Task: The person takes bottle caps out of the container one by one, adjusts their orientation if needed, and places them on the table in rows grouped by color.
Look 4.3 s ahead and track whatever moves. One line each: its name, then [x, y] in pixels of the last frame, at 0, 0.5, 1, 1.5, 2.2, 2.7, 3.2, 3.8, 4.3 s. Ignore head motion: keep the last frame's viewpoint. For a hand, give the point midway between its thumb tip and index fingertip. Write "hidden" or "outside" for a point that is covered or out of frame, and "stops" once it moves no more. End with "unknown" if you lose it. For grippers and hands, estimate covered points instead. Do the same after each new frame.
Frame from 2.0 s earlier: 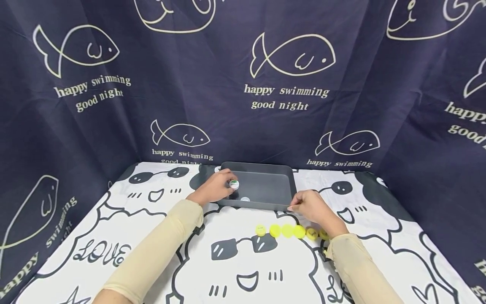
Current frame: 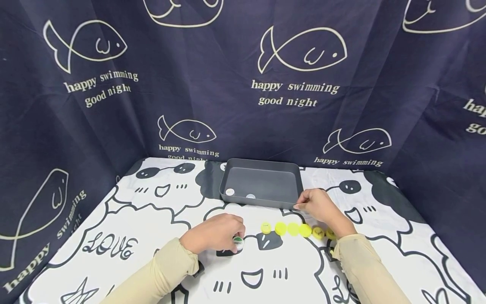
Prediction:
white bottle cap with faint print: [251, 197] [251, 197] [251, 197] [251, 197] [251, 197] [251, 195] [249, 192] [249, 192] [242, 189]
left hand: [242, 248] [242, 248] [242, 231] [234, 195] [258, 190] [258, 197] [254, 194] [252, 193] [248, 192]

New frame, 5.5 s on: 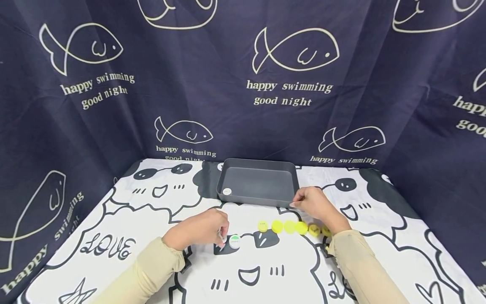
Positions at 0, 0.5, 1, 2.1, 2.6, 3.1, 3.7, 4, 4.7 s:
left hand: [227, 245] [229, 246] [229, 246] [232, 220] [236, 180] [239, 182] [234, 191] [234, 191] [237, 186]

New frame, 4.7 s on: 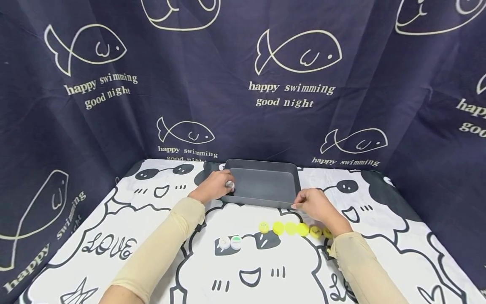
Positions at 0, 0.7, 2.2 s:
white bottle cap: [229, 184] [220, 203] [212, 238]
left hand: [239, 187] [229, 206] [218, 243]

